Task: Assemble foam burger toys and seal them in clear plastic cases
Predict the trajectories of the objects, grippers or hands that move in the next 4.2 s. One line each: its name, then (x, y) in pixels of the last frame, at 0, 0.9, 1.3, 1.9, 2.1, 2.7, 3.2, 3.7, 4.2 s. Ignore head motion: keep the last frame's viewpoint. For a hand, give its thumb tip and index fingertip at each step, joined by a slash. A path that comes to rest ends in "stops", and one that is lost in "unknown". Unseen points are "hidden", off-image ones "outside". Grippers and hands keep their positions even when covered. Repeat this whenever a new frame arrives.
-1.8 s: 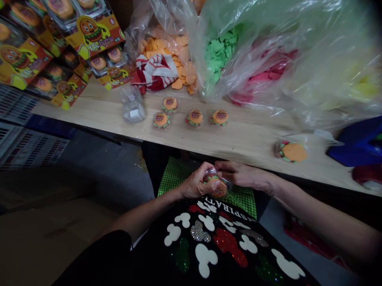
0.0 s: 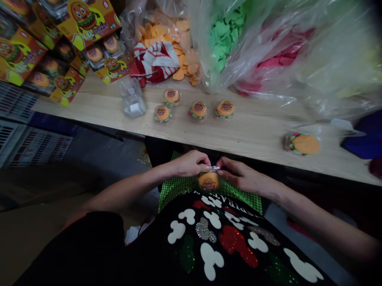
foam burger toy: (208, 181) (203, 181) (208, 178) (202, 179) (201, 181) (206, 147) (207, 132) (219, 139) (222, 164)
clear plastic case with label: (208, 180) (203, 179) (209, 177) (202, 178) (202, 180) (207, 149) (207, 133) (219, 138) (223, 164)
left hand: (210, 169)/(209, 171) (211, 167)/(206, 171) (212, 162)/(211, 166) (201, 165)/(198, 167) (203, 169)/(197, 170) (213, 142)/(203, 137) (214, 127)/(202, 124) (221, 139)/(211, 127) (221, 162)/(213, 157)
right hand: (215, 172)/(218, 172) (208, 171)/(212, 172) (210, 167)/(213, 169) (210, 177)/(215, 179) (207, 177)/(215, 180) (214, 151)/(220, 152) (213, 145)/(218, 149) (236, 132)/(238, 139) (231, 160)/(238, 168)

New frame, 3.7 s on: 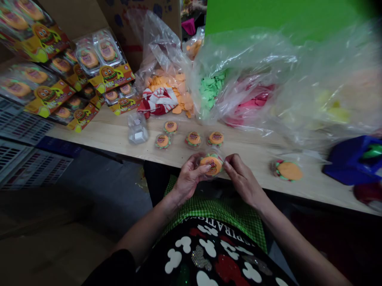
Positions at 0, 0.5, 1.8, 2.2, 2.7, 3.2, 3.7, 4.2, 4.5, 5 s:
foam burger toy: (211, 165) (216, 190) (217, 206) (215, 209) (212, 212) (215, 208) (212, 208) (213, 208) (211, 212) (212, 204)
clear plastic case with label: (211, 164) (216, 189) (217, 204) (215, 207) (212, 211) (215, 207) (212, 208) (213, 207) (211, 211) (212, 202)
left hand: (212, 166)/(204, 155) (214, 188)/(208, 182) (216, 199)/(212, 196) (215, 196)/(213, 198) (215, 200)/(212, 204) (214, 197)/(214, 198) (210, 198)/(210, 201) (214, 197)/(212, 199) (212, 200)/(210, 204) (209, 186)/(206, 192)
right hand: (224, 160)/(227, 166) (223, 186)/(231, 194) (218, 192)/(224, 198) (215, 200)/(221, 204) (211, 208)/(218, 208) (216, 204)/(224, 206) (213, 206)/(215, 205) (212, 208)/(217, 205) (209, 210)/(216, 209) (220, 197)/(216, 197)

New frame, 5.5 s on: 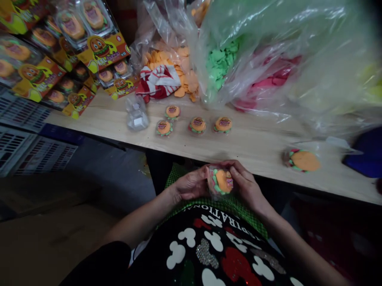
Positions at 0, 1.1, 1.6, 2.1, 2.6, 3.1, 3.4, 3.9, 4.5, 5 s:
foam burger toy: (222, 181) (226, 164) (221, 159) (221, 188) (214, 201) (212, 204) (211, 204) (210, 209) (210, 209) (208, 205)
clear plastic case with label: (220, 182) (227, 167) (221, 159) (221, 188) (214, 199) (212, 202) (211, 202) (210, 206) (210, 207) (208, 204)
left hand: (210, 169)/(224, 170) (205, 140)/(238, 145) (208, 138)/(230, 136) (212, 168)/(215, 169) (211, 186)/(208, 186) (207, 188)/(204, 192) (203, 190)/(200, 192) (205, 194)/(205, 196) (208, 195)/(206, 198) (204, 191)/(201, 194)
right hand: (228, 167)/(221, 165) (244, 157)/(226, 133) (220, 173)/(204, 144) (230, 164)/(233, 174) (226, 190)/(230, 202) (222, 191)/(228, 203) (223, 193)/(225, 198) (217, 192)/(227, 204) (215, 196)/(226, 206) (217, 196)/(221, 203)

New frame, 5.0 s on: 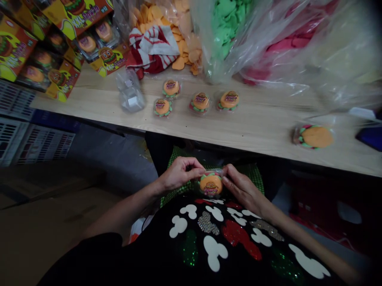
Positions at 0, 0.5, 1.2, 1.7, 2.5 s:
foam burger toy: (211, 185) (212, 184) (214, 184) (212, 184) (222, 134)
clear plastic case with label: (211, 184) (212, 182) (214, 182) (212, 183) (222, 134)
left hand: (207, 172)/(204, 174) (211, 172)/(205, 173) (209, 172)/(203, 172) (204, 172)/(201, 172) (215, 122)/(218, 118)
right hand: (221, 176)/(224, 182) (220, 171)/(226, 180) (223, 171)/(228, 181) (220, 170)/(226, 179) (226, 139)/(220, 117)

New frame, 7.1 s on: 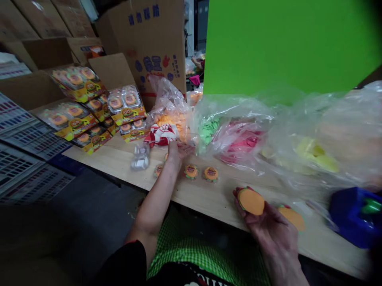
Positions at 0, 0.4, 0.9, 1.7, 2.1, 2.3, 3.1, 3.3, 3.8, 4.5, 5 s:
foam burger toy: (251, 202) (236, 187) (232, 190) (221, 190) (225, 190) (223, 190) (228, 200) (226, 196) (226, 202) (221, 214) (211, 269)
clear plastic case with label: (177, 148) (194, 151) (218, 195) (222, 196) (225, 195) (222, 195) (226, 201) (224, 196) (226, 202) (221, 215) (211, 267)
right hand: (264, 205)/(253, 189) (252, 190)/(242, 180) (236, 189)/(232, 177) (233, 195)/(235, 175) (235, 189)/(234, 173) (244, 192)/(239, 178) (238, 207)/(227, 187) (242, 215)/(239, 191) (238, 197)/(243, 209) (230, 206)/(233, 214) (217, 258)/(222, 267)

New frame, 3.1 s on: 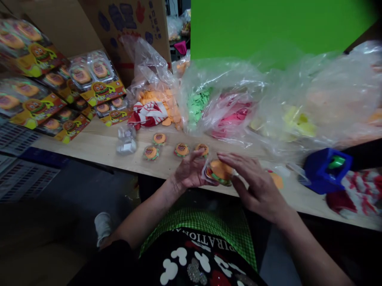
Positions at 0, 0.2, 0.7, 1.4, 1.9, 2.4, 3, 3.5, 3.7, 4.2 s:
foam burger toy: (220, 172) (217, 168) (217, 174) (212, 185) (204, 231) (203, 234) (202, 235) (200, 232) (199, 236) (200, 233)
clear plastic case with label: (217, 173) (216, 169) (217, 174) (212, 186) (204, 229) (203, 232) (202, 233) (200, 229) stops
left hand: (207, 152)/(220, 163) (218, 159)/(221, 160) (227, 182)/(222, 166) (220, 194)/(210, 177) (206, 219)/(204, 217) (203, 219)/(201, 219) (200, 222)/(197, 222) stops
right hand: (229, 177)/(219, 159) (233, 184)/(230, 161) (229, 168)/(233, 178) (221, 177)/(224, 184) (209, 222)/(214, 227) (208, 224)/(214, 223) (201, 226)/(205, 227) (204, 221)/(214, 224) (203, 222)/(213, 227) (207, 219)/(213, 226)

